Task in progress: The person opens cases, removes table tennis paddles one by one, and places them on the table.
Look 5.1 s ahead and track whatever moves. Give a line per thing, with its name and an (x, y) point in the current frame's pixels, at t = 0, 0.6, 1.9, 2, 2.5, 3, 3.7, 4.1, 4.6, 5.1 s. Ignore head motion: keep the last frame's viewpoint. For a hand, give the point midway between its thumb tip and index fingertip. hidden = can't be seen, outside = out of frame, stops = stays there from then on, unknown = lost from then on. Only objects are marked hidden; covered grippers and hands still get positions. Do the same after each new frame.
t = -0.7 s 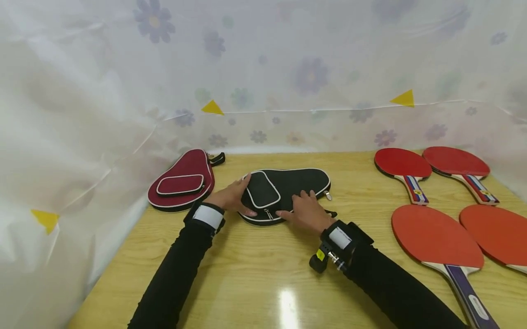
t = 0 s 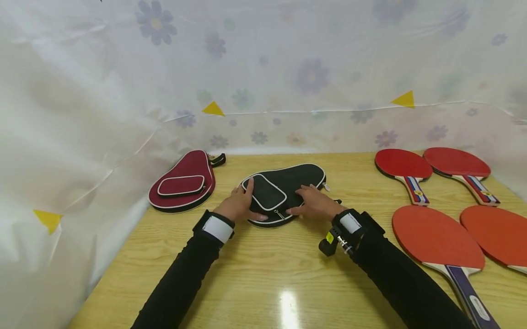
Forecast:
left hand: (262, 198) (264, 201) (259, 199) (260, 200) (262, 202) (264, 202) (270, 204) (274, 205) stops

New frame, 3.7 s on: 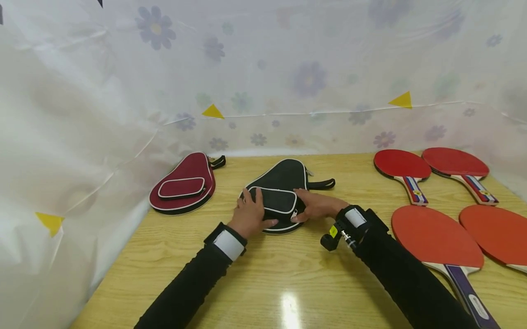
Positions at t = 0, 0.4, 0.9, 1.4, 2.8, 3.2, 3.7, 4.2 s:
left hand: (269, 205) (274, 206) (276, 206) (277, 207) (279, 214) (278, 213) (279, 208) (279, 204)

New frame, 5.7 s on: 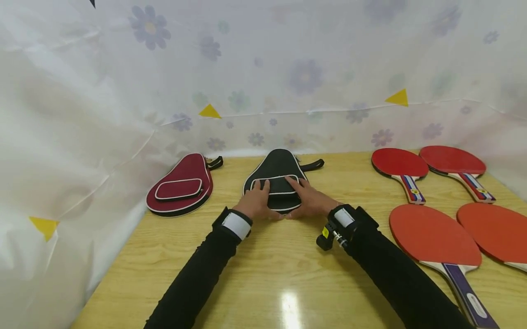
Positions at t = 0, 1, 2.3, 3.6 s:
black paddle case with white trim: (277, 182) (277, 181) (264, 181) (255, 180)
left hand: (278, 197) (302, 189) (288, 188) (276, 189)
right hand: (289, 196) (313, 193) (318, 196) unknown

